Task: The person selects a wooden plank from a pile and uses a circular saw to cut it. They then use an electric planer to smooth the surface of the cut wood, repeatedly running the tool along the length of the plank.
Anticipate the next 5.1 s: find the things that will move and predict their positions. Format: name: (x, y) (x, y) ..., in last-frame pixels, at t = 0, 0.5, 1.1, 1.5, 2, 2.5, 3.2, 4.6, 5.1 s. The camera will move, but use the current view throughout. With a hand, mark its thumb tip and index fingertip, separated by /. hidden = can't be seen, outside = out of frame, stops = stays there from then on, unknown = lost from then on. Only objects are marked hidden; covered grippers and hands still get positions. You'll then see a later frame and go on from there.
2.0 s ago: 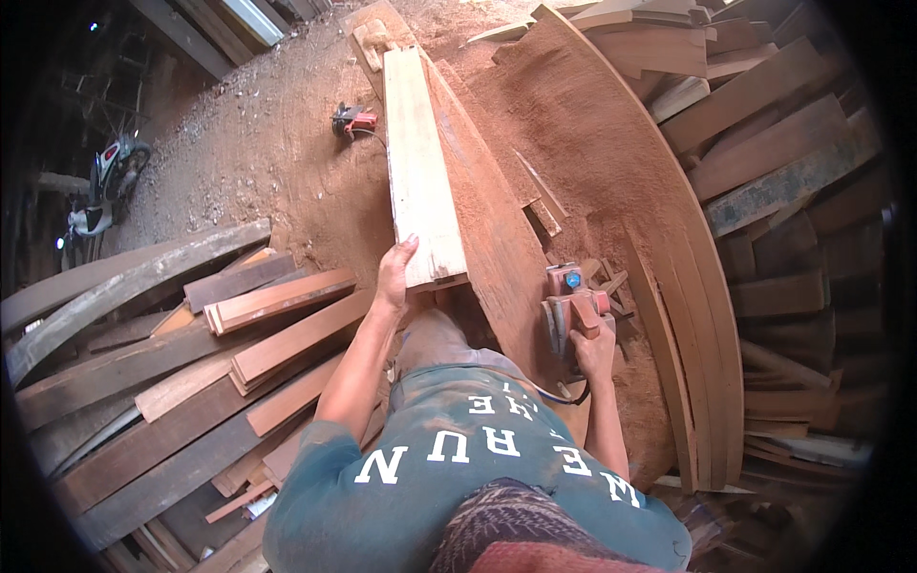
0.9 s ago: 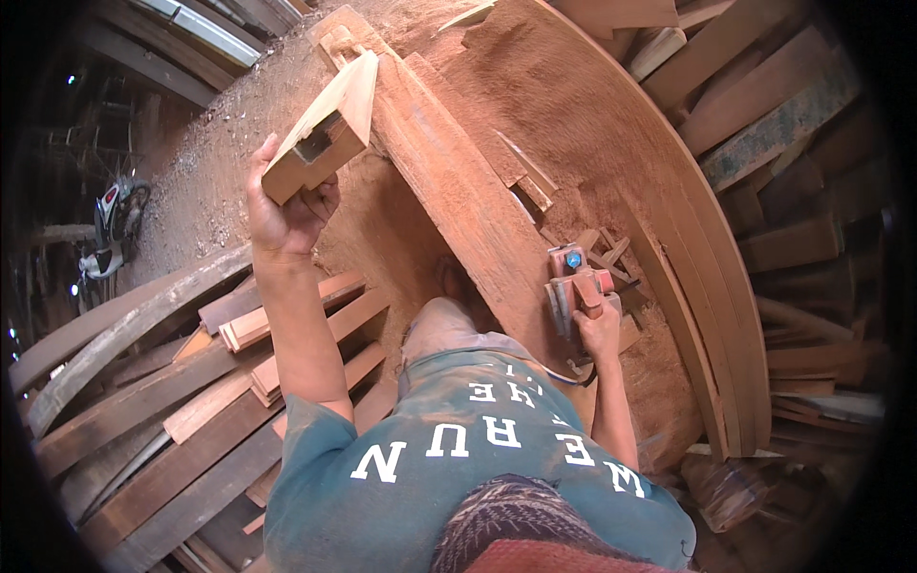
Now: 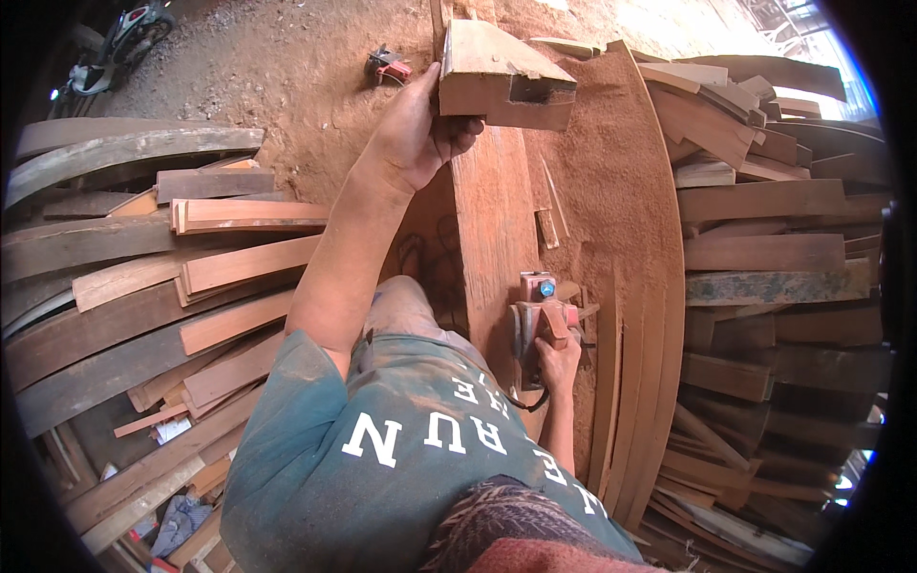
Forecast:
light reddish wooden plank: (494, 60) (473, 125) (474, 152) (475, 140) (478, 147) (479, 137) (483, 114) stops
electric planer with blue knob: (545, 324) (543, 321) (520, 301) (502, 229) (490, 71) (491, 49) (511, 279) (478, 109) (491, 247)
left hand: (435, 66)/(474, 76) (442, 177)/(461, 192) (449, 223)/(445, 216) (447, 234)/(451, 219) (464, 243)/(452, 201) (463, 234)/(453, 198) (510, 255)/(510, 240) (436, 257)/(437, 251) (461, 306)/(458, 309)
right hand: (540, 339)/(547, 329) (538, 339)/(545, 327) (517, 326)/(523, 320) (504, 250)/(509, 243) (496, 70)/(499, 74) (489, 30)/(487, 36) (509, 305)/(514, 295) (483, 116)/(483, 111) (495, 271)/(499, 265)

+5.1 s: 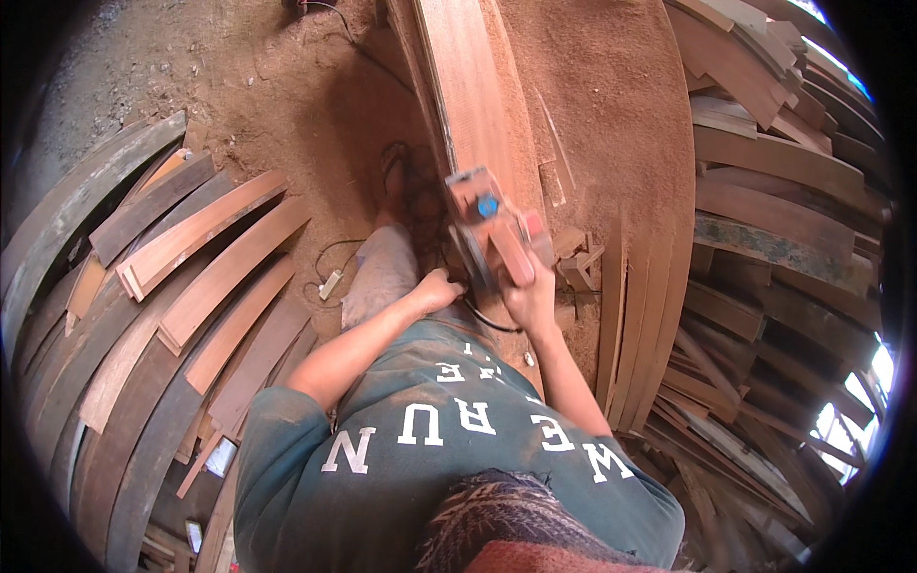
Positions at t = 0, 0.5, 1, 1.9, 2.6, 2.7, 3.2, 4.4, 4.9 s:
light reddish wooden plank: (466, 100) (466, 100) (466, 100) (466, 100) (466, 100) (466, 100) (466, 100) (456, 48) (454, 77)
electric planer with blue knob: (496, 238) (438, 17) outside (480, 128) outside outside (500, 191) outside outside
left hand: (465, 288)/(461, 285) (485, 260)/(458, 257) (428, 240)/(422, 233) (475, 270)/(465, 267) (425, 218)/(440, 237) (413, 216)/(426, 235) (421, 256)/(414, 262) (447, 158)/(428, 125) (428, 154)/(417, 128)
right hand: (504, 269)/(508, 258) (446, 11)/(452, 10) outside (494, 159)/(496, 149) outside outside (513, 220)/(511, 202) outside outside

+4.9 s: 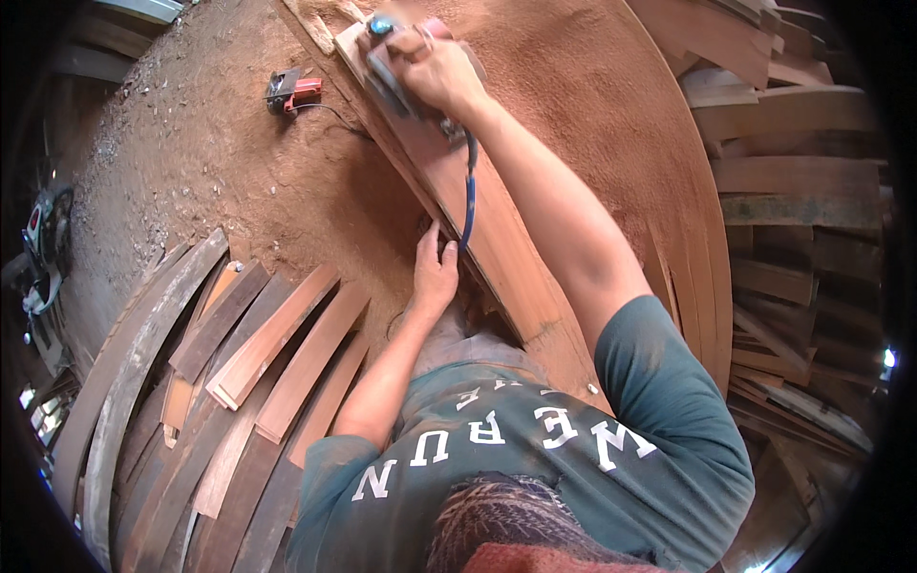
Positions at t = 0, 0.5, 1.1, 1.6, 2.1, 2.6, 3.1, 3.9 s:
light reddish wooden plank: (450, 172) (459, 185) (423, 176) (428, 178) (423, 182) (356, 180) (351, 184) (426, 131)
electric planer with blue knob: (405, 69) (552, 323) (592, 343) (601, 345) (603, 343) (602, 345) (602, 340) (599, 337)
left hand: (452, 246)/(435, 222) (497, 329)/(473, 288) (471, 321)/(463, 300) (477, 300)/(477, 293) (448, 383)/(463, 328) (364, 465)/(417, 392) (353, 478)/(411, 405) (524, 452)/(491, 375)
right hand: (403, 56)/(397, 55) (561, 347)/(562, 330) (589, 365)/(592, 349) (598, 363)/(603, 348) (600, 361)/(605, 349) (599, 362)/(603, 349) (598, 360)/(603, 347) (594, 353)/(601, 343)

